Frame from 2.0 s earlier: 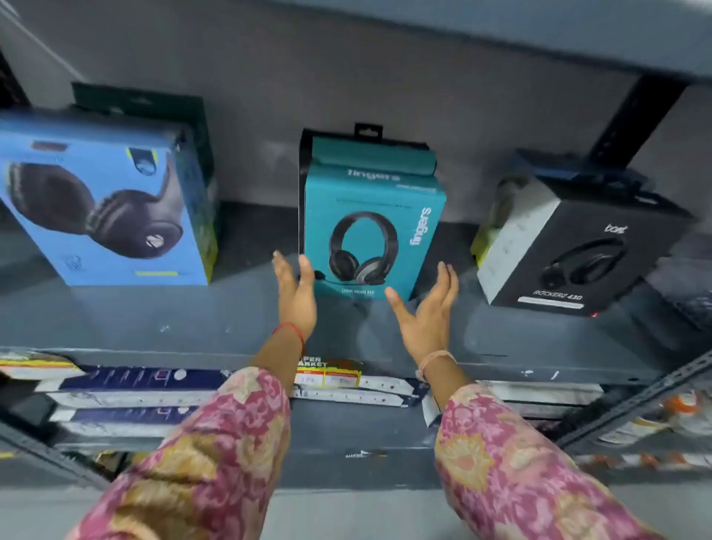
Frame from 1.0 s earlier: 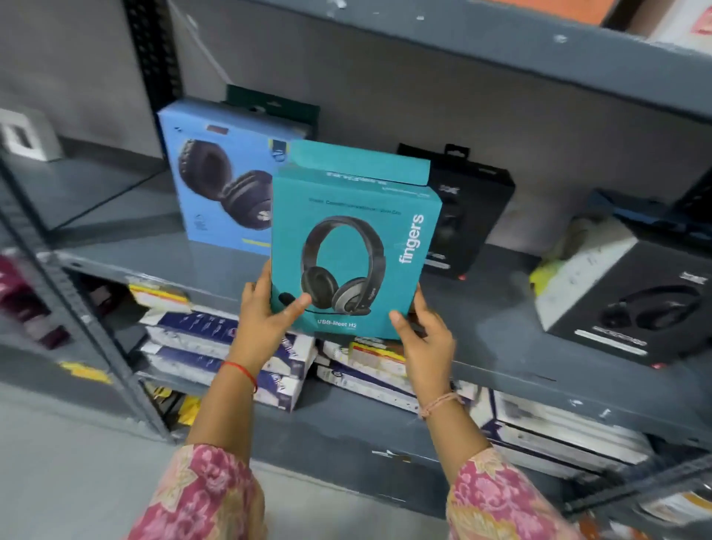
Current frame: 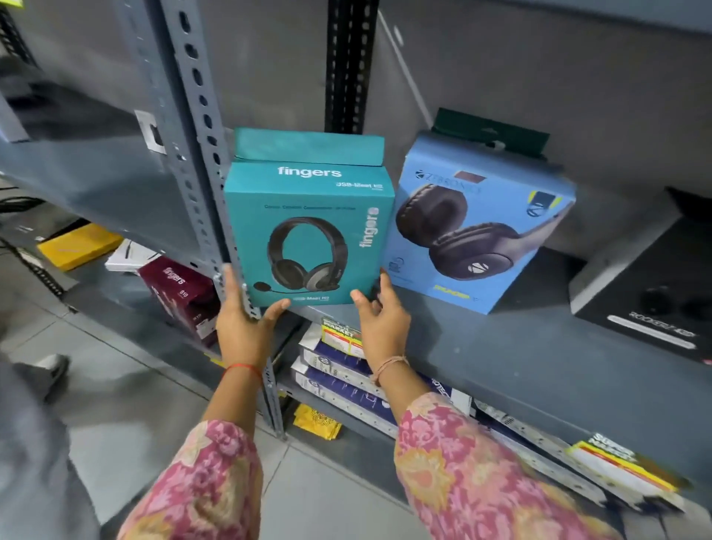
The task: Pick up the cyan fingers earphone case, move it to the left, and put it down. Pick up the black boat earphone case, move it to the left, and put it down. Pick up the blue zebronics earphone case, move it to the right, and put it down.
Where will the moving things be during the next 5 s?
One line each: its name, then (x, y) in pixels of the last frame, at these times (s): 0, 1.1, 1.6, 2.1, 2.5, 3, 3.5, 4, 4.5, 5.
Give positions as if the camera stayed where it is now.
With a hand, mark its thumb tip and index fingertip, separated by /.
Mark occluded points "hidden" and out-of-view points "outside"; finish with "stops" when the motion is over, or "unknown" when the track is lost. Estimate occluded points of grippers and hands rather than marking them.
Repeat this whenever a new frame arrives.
cyan Fingers headset box: (309, 227) hidden hidden (270, 223) (270, 223) (270, 223) (270, 223) (270, 223) (270, 223) hidden
blue Zebronics headphone box: (473, 228) (473, 228) (473, 228) (473, 228) (473, 228) (473, 228) (468, 230) (514, 278) (593, 351) outside
left hand: (285, 297)/(233, 263) outside outside (669, 375)/(630, 324) (623, 366)/(603, 330) (455, 339)/(422, 318) (449, 337)/(416, 312) (477, 332)/(445, 268) (607, 464)/(553, 363) outside
right hand: (356, 290)/(383, 268) outside outside outside outside (467, 311)/(527, 263) (480, 290)/(487, 281) (551, 351)/(556, 355) (655, 465)/(699, 485) outside

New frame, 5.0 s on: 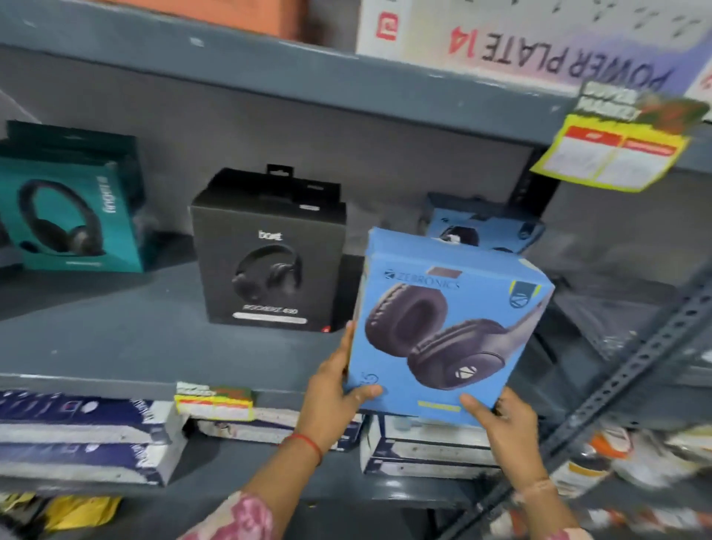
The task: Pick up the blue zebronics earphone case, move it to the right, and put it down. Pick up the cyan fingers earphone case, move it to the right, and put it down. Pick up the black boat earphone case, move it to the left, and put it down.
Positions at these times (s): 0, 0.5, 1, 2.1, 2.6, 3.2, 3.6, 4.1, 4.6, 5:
cyan Fingers headset box: hidden hidden hidden outside (49, 243) (98, 235) (67, 257) (55, 263) (16, 257) (16, 257)
blue Zebronics headphone box: (445, 328) (483, 300) stops
dark cyan Fingers headset box: (76, 206) (76, 206) (76, 206) (76, 206) (76, 206) (38, 133) (46, 150) (71, 157) (107, 189) (107, 189)
left hand: (383, 388)/(359, 325) (426, 339)/(409, 287) (356, 349)/(349, 335) outside outside (1, 290)/(50, 257) outside/(18, 289) outside/(9, 295) outside (214, 328)/(194, 276)
right hand: (455, 392)/(467, 396) (494, 349)/(502, 340) (382, 375)/(414, 352) outside (56, 283)/(87, 257) (84, 297)/(121, 263) (60, 329)/(108, 280) (51, 338)/(103, 286) (52, 363)/(144, 301) (277, 314)/(349, 284)

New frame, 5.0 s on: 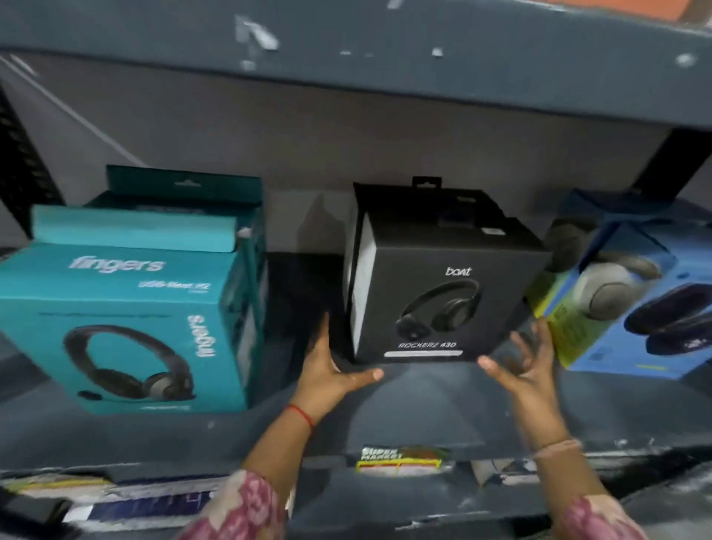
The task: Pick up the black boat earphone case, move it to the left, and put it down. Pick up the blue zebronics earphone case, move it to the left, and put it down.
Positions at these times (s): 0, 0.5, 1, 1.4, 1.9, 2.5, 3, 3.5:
black boAt headphone box: (443, 289) (425, 289) (431, 322) (425, 324) (366, 320) stops
blue Zebronics headphone box: (643, 306) (643, 306) (643, 306) (643, 306) (643, 306) (593, 288) (610, 310) (618, 310)
black boAt headphone box: (421, 200) (406, 196) (417, 211) (413, 210) (357, 220) stops
blue Zebronics headphone box: (595, 223) (595, 223) (595, 223) (595, 223) (595, 223) (609, 202) (634, 218) (639, 218)
left hand: (385, 377)/(331, 311) (383, 360)/(362, 315) (389, 410)/(371, 351) (394, 423)/(381, 359) (600, 432)/(557, 389) (606, 357)/(556, 303) (641, 401)/(582, 337) (634, 402)/(578, 336)
right hand: (473, 361)/(526, 311) (453, 354)/(451, 320) (470, 400)/(471, 355) (466, 406)/(478, 341) outside (663, 351)/(635, 318) (689, 386)/(671, 350) outside/(672, 350)

